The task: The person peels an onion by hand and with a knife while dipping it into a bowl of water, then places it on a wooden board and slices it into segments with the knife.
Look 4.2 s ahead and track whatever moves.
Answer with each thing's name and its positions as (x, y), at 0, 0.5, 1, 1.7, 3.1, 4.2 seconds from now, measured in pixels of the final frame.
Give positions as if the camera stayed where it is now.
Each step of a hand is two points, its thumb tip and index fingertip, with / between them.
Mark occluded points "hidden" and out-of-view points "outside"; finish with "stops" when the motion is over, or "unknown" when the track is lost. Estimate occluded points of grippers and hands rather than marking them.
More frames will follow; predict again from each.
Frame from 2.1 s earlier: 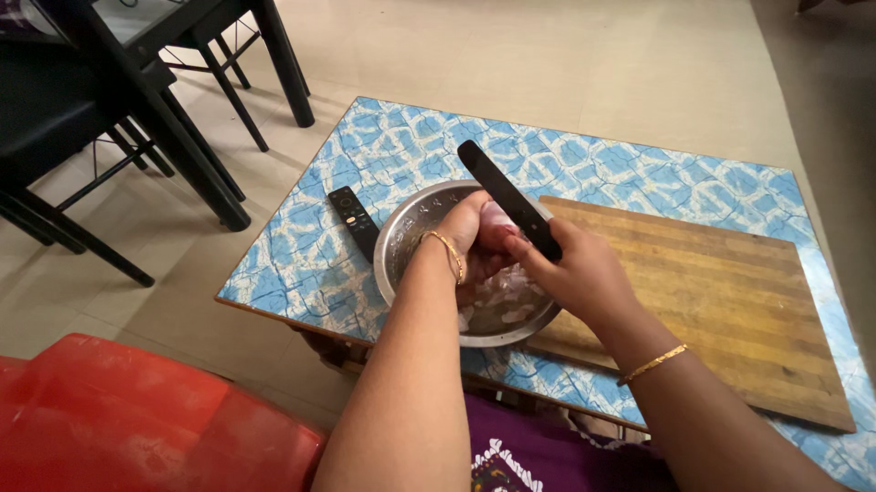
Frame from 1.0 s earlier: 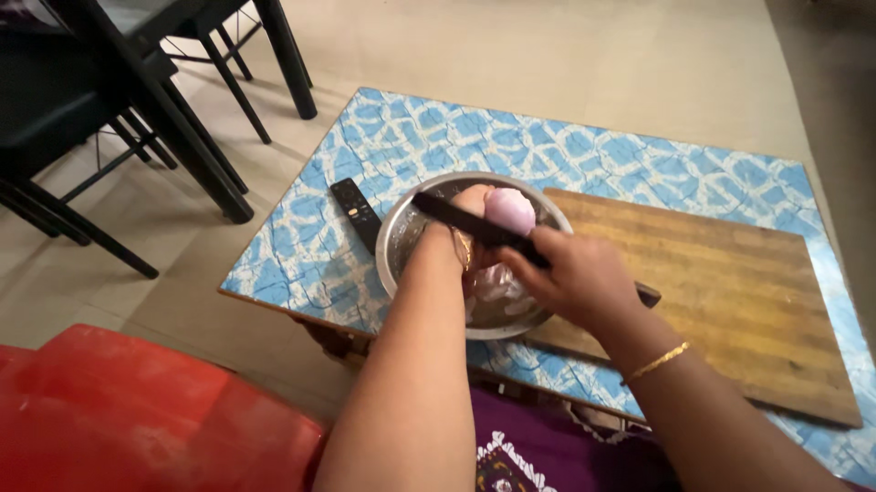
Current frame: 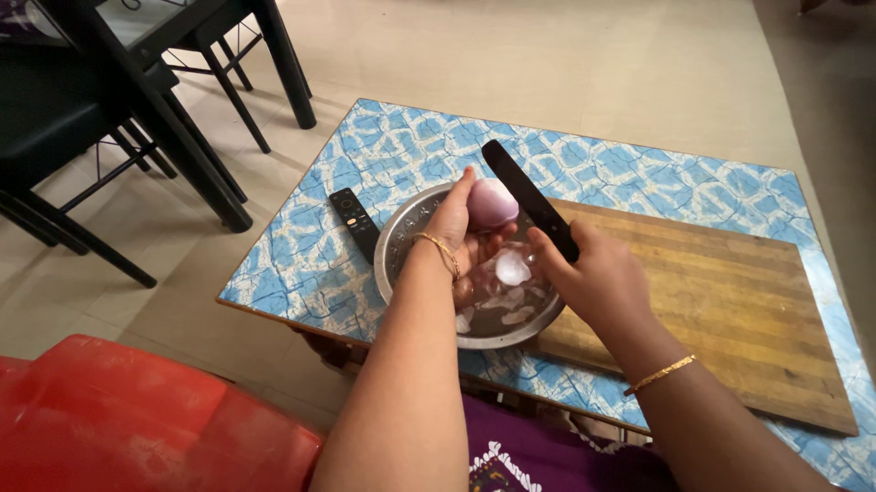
peeled purple onion: (491, 205) (510, 219) (502, 212) (496, 211) (489, 209) (500, 211)
long knife with dark handle: (561, 238) (559, 235) (533, 262) (564, 236) (550, 244) (531, 265)
left hand: (467, 165)/(501, 201) (506, 180)/(523, 224) (480, 174)/(517, 220) (473, 168)/(509, 217) (461, 162)/(504, 216) (482, 172)/(515, 206)
right hand: (530, 237)/(562, 256) (520, 238)/(564, 250) (504, 266)/(526, 269) (529, 237)/(569, 243) (513, 249)/(552, 256) (504, 278)/(536, 275)

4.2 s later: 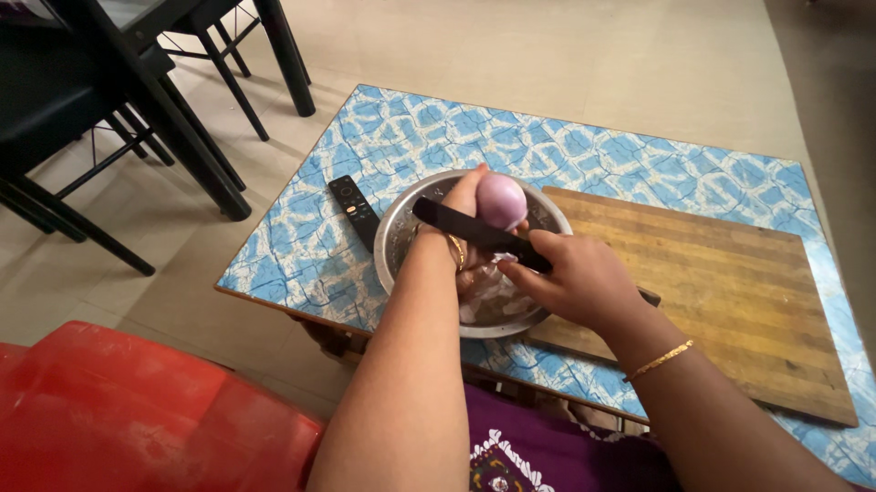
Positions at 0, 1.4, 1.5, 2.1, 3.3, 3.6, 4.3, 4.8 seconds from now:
peeled purple onion: (500, 201) (499, 226) (498, 231) (487, 185) (498, 198) (501, 204) (507, 218) (508, 224)
long knife with dark handle: (531, 254) (545, 235) (544, 238) (547, 241) (551, 217) (553, 213) (545, 218) (541, 219)
left hand: (481, 161)/(514, 195) (500, 178)/(511, 228) (501, 198)/(509, 230) (452, 145)/(489, 180) (493, 155)/(516, 194) (500, 161)/(520, 196) (504, 178)/(505, 222) (512, 190)/(511, 220)
right hand: (504, 268)/(536, 265) (511, 236)/(548, 239) (513, 238)/(544, 237) (521, 246)/(541, 246) (509, 216)/(548, 219) (514, 204)/(548, 227) (518, 208)/(540, 237) (512, 208)/(542, 236)

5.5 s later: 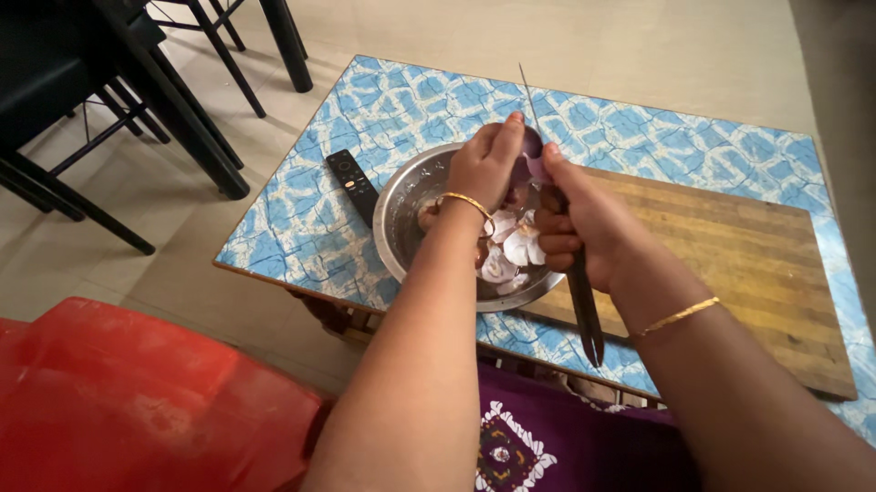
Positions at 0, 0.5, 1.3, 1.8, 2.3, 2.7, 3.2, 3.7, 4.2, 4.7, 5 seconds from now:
peeled purple onion: (528, 154) (510, 146) (500, 163) (511, 183) (512, 195) (509, 199) (510, 196) (510, 194) (517, 174) stops
long knife with dark handle: (554, 205) (581, 197) (571, 198) (567, 201) (557, 201) (548, 209) (550, 207) (546, 192) (565, 193) (583, 200) (580, 199)
left hand: (515, 122)/(517, 141) (510, 117)/(502, 134) (486, 120)/(512, 166) (507, 141)/(520, 184) (516, 151)/(523, 189) (514, 148)/(524, 189) (511, 152)/(525, 189) (511, 150)/(520, 188) (503, 129)/(517, 159) (499, 128)/(516, 163) (516, 131)/(522, 152)
right hand: (551, 144)/(564, 202) (554, 184)/(566, 218) (545, 195)/(561, 217) (515, 213)/(562, 213) (500, 219)/(557, 212) (496, 216)/(540, 217) (514, 199)/(544, 225) (521, 185)/(535, 219) (544, 171)/(539, 215) (556, 191)/(566, 225) (553, 186)/(567, 215)

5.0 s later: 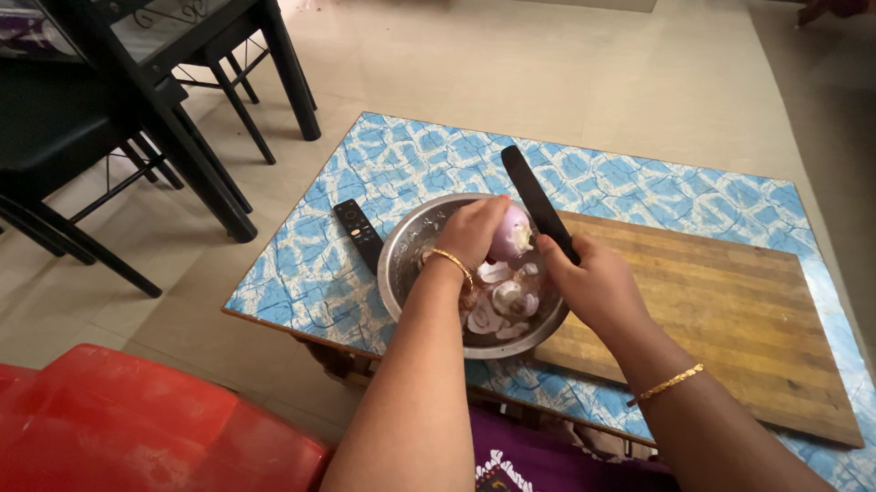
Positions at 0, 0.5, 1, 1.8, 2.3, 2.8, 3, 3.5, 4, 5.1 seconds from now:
peeled purple onion: (512, 232) (503, 261) (511, 269) (498, 268) (512, 258) (518, 255) (517, 253) (498, 253) stops
long knife with dark handle: (568, 253) (557, 262) (545, 266) (540, 262) (536, 259) (542, 255) (544, 250) (548, 254) (549, 249) (547, 257)
left hand: (506, 191)/(513, 209) (506, 277)/(505, 247) (520, 286)/(510, 253) (495, 225)/(499, 238) (494, 248)/(512, 242) (481, 244)/(499, 224) (504, 215)/(493, 232) (499, 220)/(509, 241) (505, 222)/(511, 248) (492, 216)/(494, 242)
right hand: (542, 242)/(558, 267) (536, 269)/(556, 271) (530, 278)/(549, 266) (523, 276)/(541, 266) (506, 280)/(542, 240) (511, 277)/(541, 247) (512, 276)/(541, 243) (527, 233)/(525, 249) (516, 259)/(533, 249) (535, 274)/(555, 211)

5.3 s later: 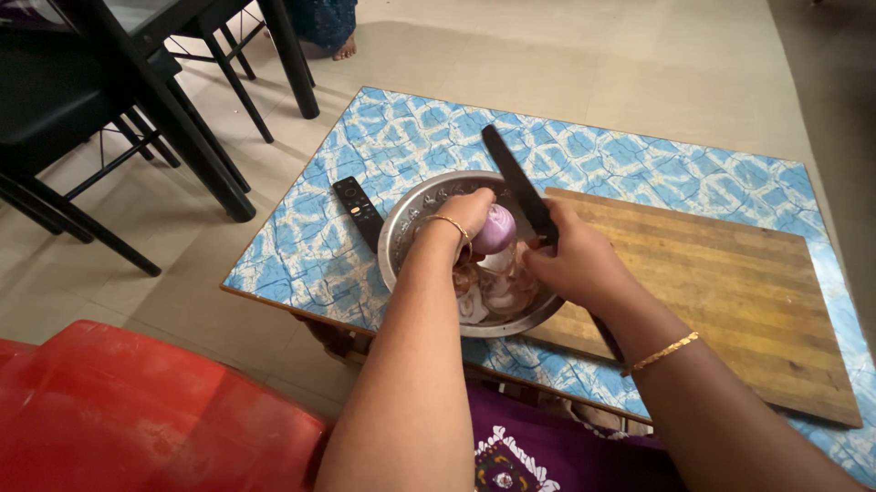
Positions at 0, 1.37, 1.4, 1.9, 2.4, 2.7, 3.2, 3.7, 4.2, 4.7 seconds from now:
peeled purple onion: (494, 228) (494, 227) (494, 228) (490, 217) (492, 212) (509, 226) (598, 232) (647, 238) (661, 234) (641, 238)
long knife with dark handle: (546, 234) (555, 237) (554, 237) (562, 227) (556, 222) (537, 233) (632, 256) (679, 264) (690, 259) (671, 259)
steel bowl of water with onions and peels: (474, 253) (474, 253) (474, 253) (474, 253) (474, 253) (474, 253) (472, 252) (448, 220) (426, 203) (430, 237)
left hand: (490, 195)/(492, 221) (487, 193)/(497, 213) (488, 194)/(499, 212) (494, 177)/(508, 208) (491, 172)/(508, 209) (498, 194)/(523, 216) (549, 215)/(522, 177) (542, 225)/(514, 172) (509, 222)/(493, 163) (552, 288)/(537, 216)
right hand: (530, 254)/(543, 208) (522, 251)/(549, 231) (522, 252)/(548, 228) (541, 251)/(552, 221) (519, 228)/(537, 212) (497, 258)/(521, 200) (615, 214)/(607, 239) (660, 217)/(654, 242) (673, 212)/(664, 236) (650, 225)/(639, 240)

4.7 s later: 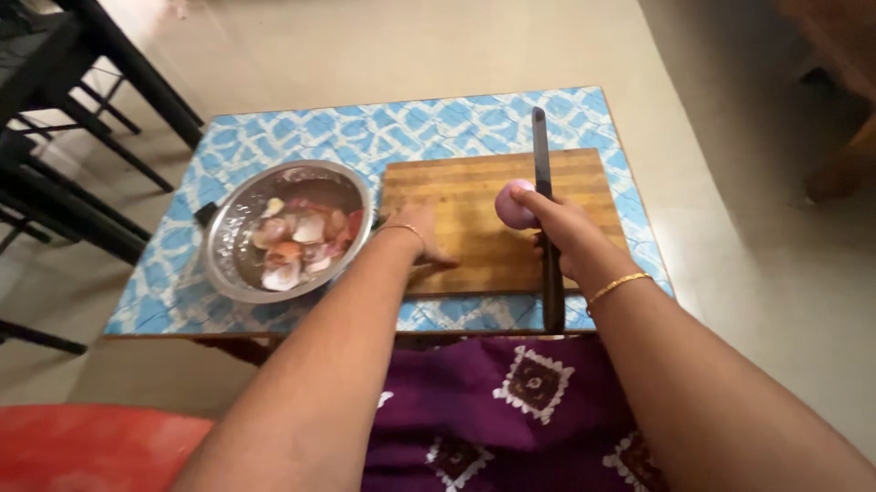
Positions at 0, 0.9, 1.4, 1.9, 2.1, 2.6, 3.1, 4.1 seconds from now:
peeled purple onion: (517, 204) (511, 207) (530, 204) (534, 196) (533, 194) (527, 198) (535, 217) (539, 203)
long knife with dark handle: (546, 219) (539, 214) (590, 219) (594, 234) (594, 236) (592, 234) (580, 230) (571, 251)
left hand: (454, 266)/(433, 199) (504, 188)/(502, 215) (521, 174)/(534, 199) (523, 166)/(539, 194) (523, 167)/(539, 195) (518, 169)/(528, 196) (525, 186)/(533, 216) (514, 166)/(529, 197)
right hand: (518, 190)/(521, 206) (496, 216)/(526, 203) (571, 199)/(577, 218) (576, 218)/(578, 226) (575, 220)/(579, 225) (583, 204)/(578, 217) (546, 217)/(550, 226) (567, 196)/(570, 248)

